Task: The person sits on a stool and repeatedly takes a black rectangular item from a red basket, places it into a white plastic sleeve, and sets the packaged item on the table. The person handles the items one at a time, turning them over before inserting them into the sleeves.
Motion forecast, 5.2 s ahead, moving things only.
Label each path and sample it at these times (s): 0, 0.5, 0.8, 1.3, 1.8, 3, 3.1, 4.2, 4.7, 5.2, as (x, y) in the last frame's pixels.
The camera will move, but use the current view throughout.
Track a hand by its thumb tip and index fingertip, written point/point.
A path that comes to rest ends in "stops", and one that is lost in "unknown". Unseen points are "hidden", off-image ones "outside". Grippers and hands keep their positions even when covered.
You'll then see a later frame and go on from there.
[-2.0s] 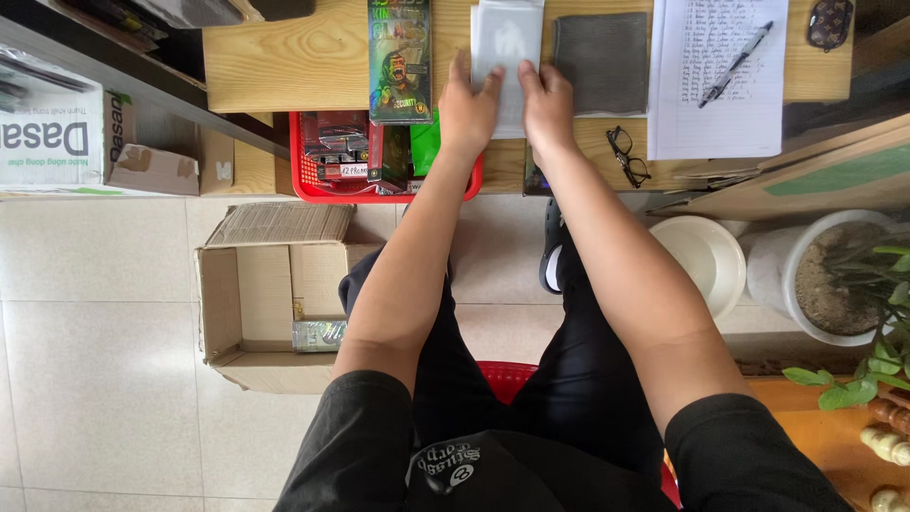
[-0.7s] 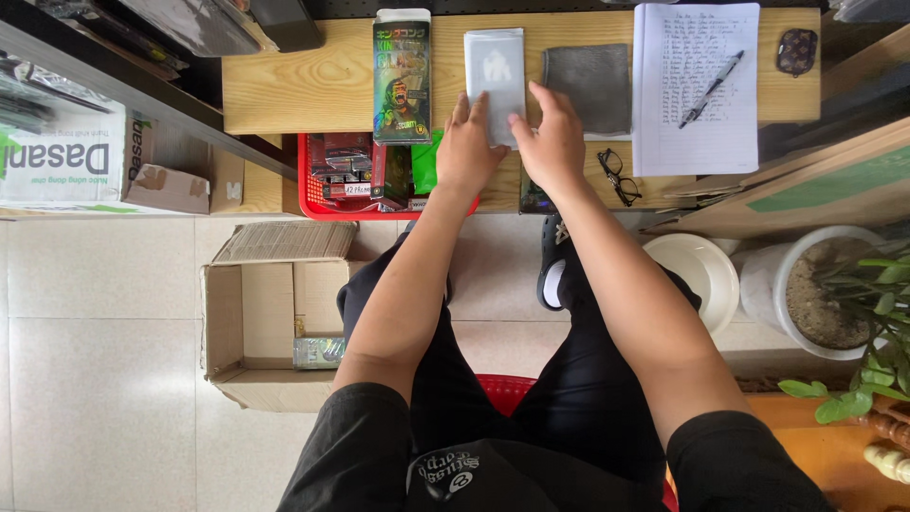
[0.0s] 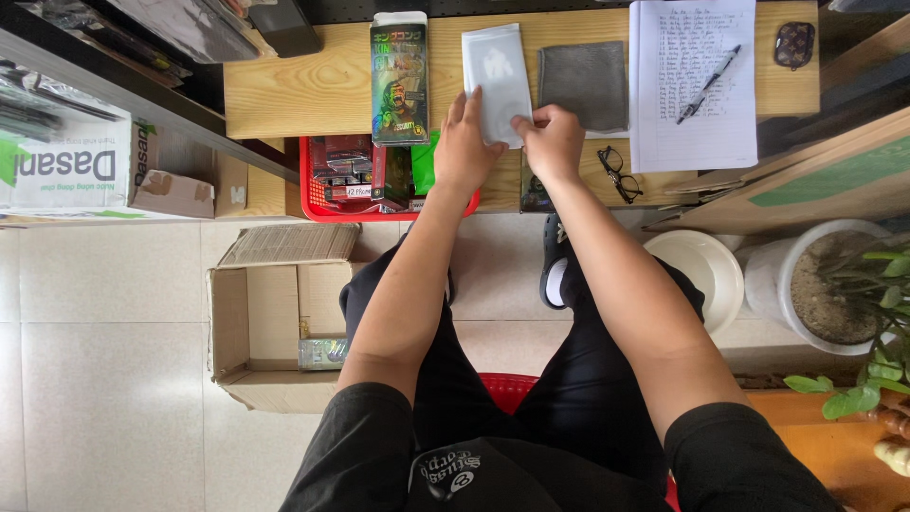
white plastic sleeve: (498, 85) (514, 84) (514, 84) (504, 83) (530, 68) (487, 159) (485, 163) (560, 248) (517, 237) (509, 199)
black glass screen protector: hidden hidden hidden hidden hidden (487, 78) (487, 80) (652, 107) (548, 192) (516, 199)
left hand: (504, 154)/(476, 93) (567, 210)/(563, 179) (585, 238)/(590, 199) (600, 347)/(661, 293) (412, 168)/(443, 148) (438, 119)/(532, 133) (437, 120)/(531, 136) (554, 234)/(614, 233) (505, 168)/(583, 182) (477, 159)/(555, 173)
right hand: (512, 122)/(523, 128) (543, 120)/(542, 128) (545, 119)/(544, 128) (538, 119)/(536, 126) (560, 134)/(556, 140) (496, 205)/(493, 205) (497, 214)/(493, 207) (745, 74)/(708, 36) (611, 127)/(569, 109) (574, 148)/(547, 113)

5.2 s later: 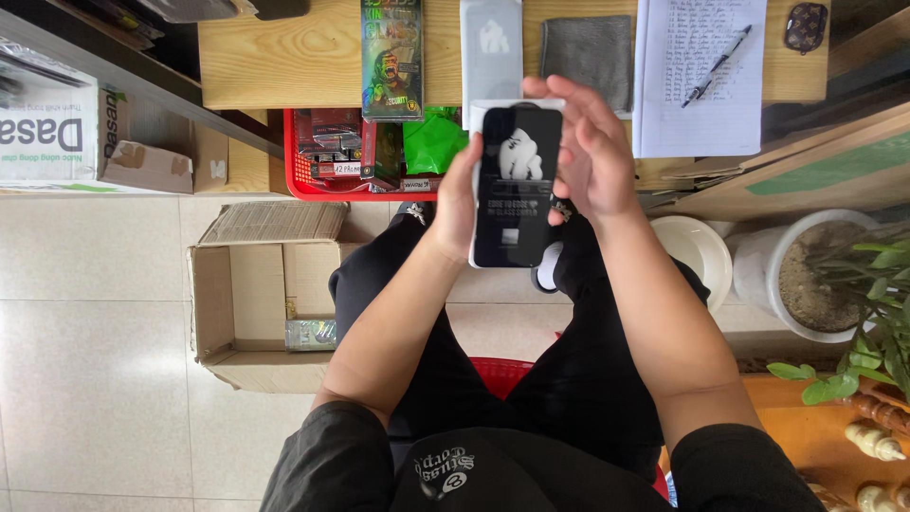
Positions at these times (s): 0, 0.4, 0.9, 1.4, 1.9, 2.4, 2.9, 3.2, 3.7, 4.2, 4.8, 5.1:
white plastic sleeve: (509, 185) (450, 149) (484, 171) (484, 167) (473, 164) (495, 179) (444, 153) (482, 172) (502, 183) (494, 175) (433, 145) (436, 147)
black glass screen protector: (516, 185) (462, 152) (495, 178) (491, 171) (479, 166) (509, 188) (455, 152) (492, 178) (514, 194) (501, 181) (441, 147) (447, 150)
left hand: (476, 140)/(558, 158) (412, 109)/(486, 101) (464, 127)/(521, 136) (456, 124)/(515, 127) (434, 118)/(508, 120) (488, 139)/(539, 147) (407, 106)/(479, 99) (467, 127)/(518, 125) (498, 151)/(542, 148) (465, 134)/(537, 143) (385, 104)/(463, 94) (394, 106)/(468, 98)
right hand: (581, 131)/(552, 92) (476, 280)/(444, 216) (512, 226)/(485, 158) (510, 223)/(506, 145) (472, 267)/(441, 211) (548, 181)/(543, 108) (457, 288)/(418, 237) (495, 238)/(466, 176) (536, 198)/(523, 122) (554, 180)/(545, 101) (467, 282)/(431, 226) (467, 295)/(426, 240)

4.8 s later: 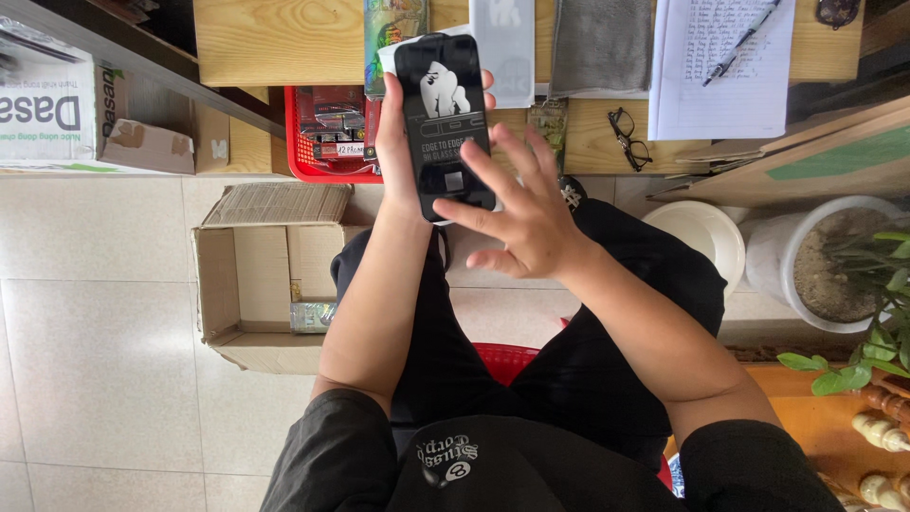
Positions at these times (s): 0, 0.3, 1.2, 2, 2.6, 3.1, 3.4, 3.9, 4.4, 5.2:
white plastic sleeve: (438, 125) (442, 128) (481, 150) (435, 134) (431, 126) (478, 146) (507, 164) (432, 127) (427, 130) (446, 146)
black glass screen protector: (446, 128) (453, 131) (488, 154) (438, 127) (431, 122) (486, 140) (514, 163) (425, 118) (428, 113) (474, 145)
left hand: (388, 81)/(471, 70) (397, 83)/(477, 74) (448, 99)/(523, 104) (387, 97)/(450, 73) (375, 90)/(446, 63) (428, 91)/(521, 82) (468, 106)/(556, 122) (354, 102)/(421, 63) (347, 103)/(382, 70) (449, 100)/(468, 56)
right hand: (473, 271)/(436, 212) (473, 285)/(431, 226) (485, 244)/(453, 174) (473, 261)/(438, 202) (522, 235)/(482, 175) (572, 168)/(525, 114) (600, 147)/(561, 78) (525, 201)/(511, 128) (488, 237)/(478, 167) (504, 268)/(468, 212)

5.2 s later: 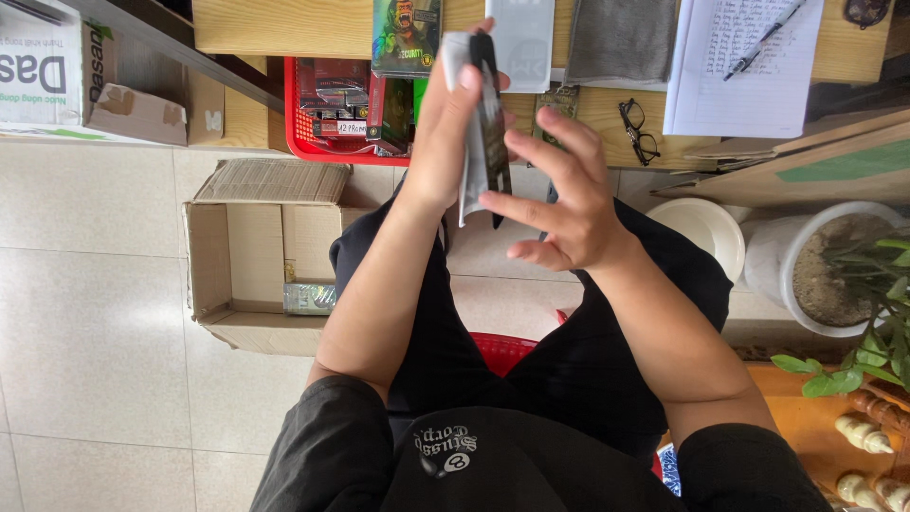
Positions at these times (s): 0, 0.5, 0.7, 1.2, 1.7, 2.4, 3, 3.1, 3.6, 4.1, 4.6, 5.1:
white plastic sleeve: (461, 131) (519, 165) (509, 152) (503, 138) (544, 121) (506, 119) (510, 125) (508, 124) (529, 141) (527, 171) (527, 178) (535, 176)
black glass screen protector: (491, 131) (544, 171) (534, 159) (525, 143) (560, 124) (623, 155) (627, 177) (623, 172) (595, 139) (543, 135) (541, 127) (542, 148)
left hand: (470, 81)/(489, 34) (580, 195)/(574, 93) (569, 163)/(551, 72) (539, 136)/(534, 46) (550, 189)/(552, 67) (549, 137)/(511, 44) (545, 129)/(519, 51) (543, 127)/(519, 53) (573, 145)/(544, 63) (514, 102)/(589, 115) (488, 96)/(525, 82) (505, 110)/(550, 67)
right hand: (518, 263)/(481, 203) (604, 191)/(564, 126) (651, 98)/(627, 85) (639, 103)/(631, 127) (620, 114)/(625, 123) (715, 90)/(637, 44) (708, 124)/(629, 83) (707, 125)/(626, 82) (649, 111)/(631, 43) (609, 74)/(574, 64) (581, 82)/(547, 95) (615, 96)/(597, 69)

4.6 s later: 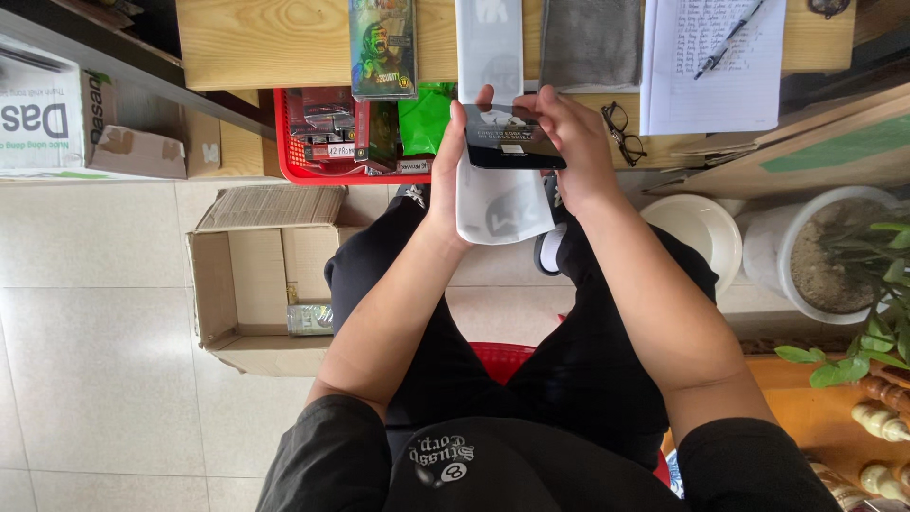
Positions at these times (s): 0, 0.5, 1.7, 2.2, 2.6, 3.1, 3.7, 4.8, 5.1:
white plastic sleeve: (502, 188) (507, 186) (521, 202) (518, 161) (512, 158) (509, 144) (512, 143) (508, 182) (515, 186)
black glass screen protector: (512, 138) (512, 158) (546, 180) (591, 142) (671, 102) (607, 148) (593, 154) (603, 146) (642, 110)
left hand: (457, 113)/(491, 97) (471, 125)/(514, 82) (517, 136)/(586, 176) (512, 129)/(530, 131) (515, 142)/(506, 158) (513, 147)/(485, 164) (521, 157)/(501, 171) (518, 144)/(530, 139) (530, 158)/(521, 171)
right hand: (546, 93)/(518, 107) (575, 105)/(557, 81) (591, 136)/(557, 85) (611, 123)/(622, 46) (743, 66)/(693, 51) (648, 118)/(597, 55) (605, 130)/(566, 70) (626, 99)/(581, 65) (705, 68)/(632, 39)

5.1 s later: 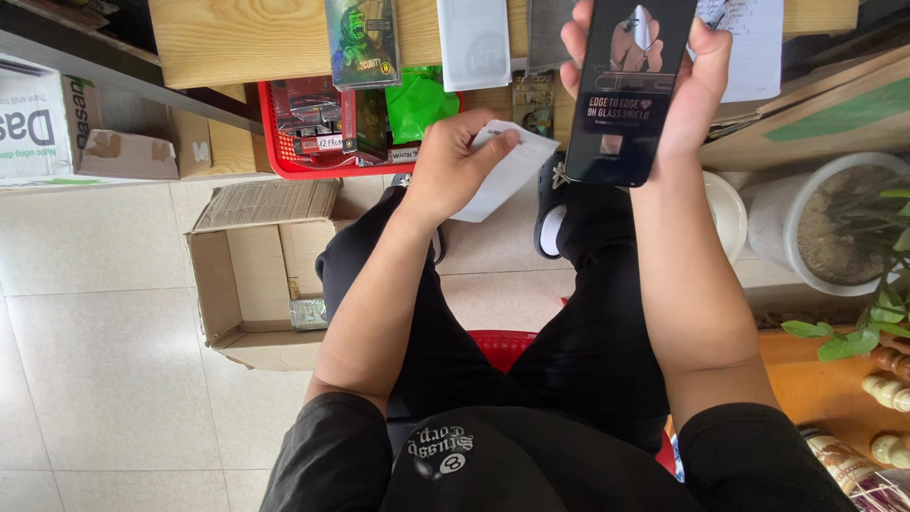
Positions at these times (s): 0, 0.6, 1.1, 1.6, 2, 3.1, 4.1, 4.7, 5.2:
white plastic sleeve: (500, 171) (515, 201) (526, 204) (539, 209) (515, 199) (492, 166) (481, 158) (487, 141) (500, 153)
black glass screen protector: (628, 82) (621, 84) (603, 90) (575, 85) (527, 114) hidden hidden hidden hidden
left hand: (515, 140)/(507, 155) (543, 172)/(546, 170) (552, 187)/(550, 181) (557, 174)/(563, 164) (527, 145)/(529, 132) (493, 120)/(489, 105) (465, 97)/(474, 117) (471, 101)/(460, 126) (498, 115)/(491, 131)
right hand: (693, 33)/(615, 7) (693, 29)/(608, 18) (665, 37)/(574, 21) (637, 51)/(546, 29) (585, 61)/(530, 67) (509, 128)/(510, 116) (501, 120)/(501, 86) (485, 140)/(476, 142) (540, 83)/(549, 108)

